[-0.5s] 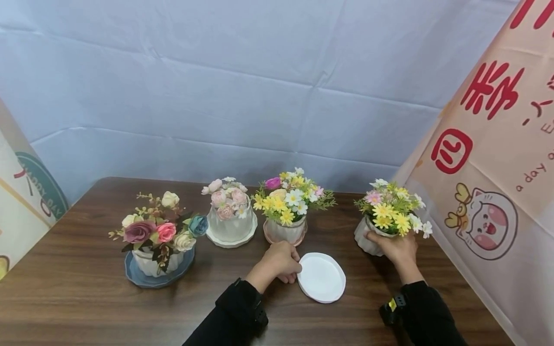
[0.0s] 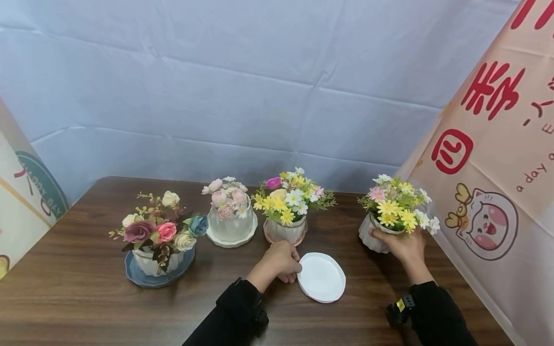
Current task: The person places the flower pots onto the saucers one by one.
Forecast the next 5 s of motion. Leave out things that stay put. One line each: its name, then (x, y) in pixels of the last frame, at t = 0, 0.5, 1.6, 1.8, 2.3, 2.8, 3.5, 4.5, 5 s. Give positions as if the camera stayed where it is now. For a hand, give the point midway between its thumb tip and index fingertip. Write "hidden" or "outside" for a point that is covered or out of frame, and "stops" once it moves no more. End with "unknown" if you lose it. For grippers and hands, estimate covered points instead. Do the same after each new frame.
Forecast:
white pot with yellow, pink and white daisies: (389, 219) (383, 224) (365, 239) (360, 242) (348, 249) (337, 257) (334, 262) (335, 261) (341, 253)
right hand: (393, 219) (387, 224) (367, 240) (362, 242) (345, 251) (334, 260) (330, 266) (333, 265) (343, 259)

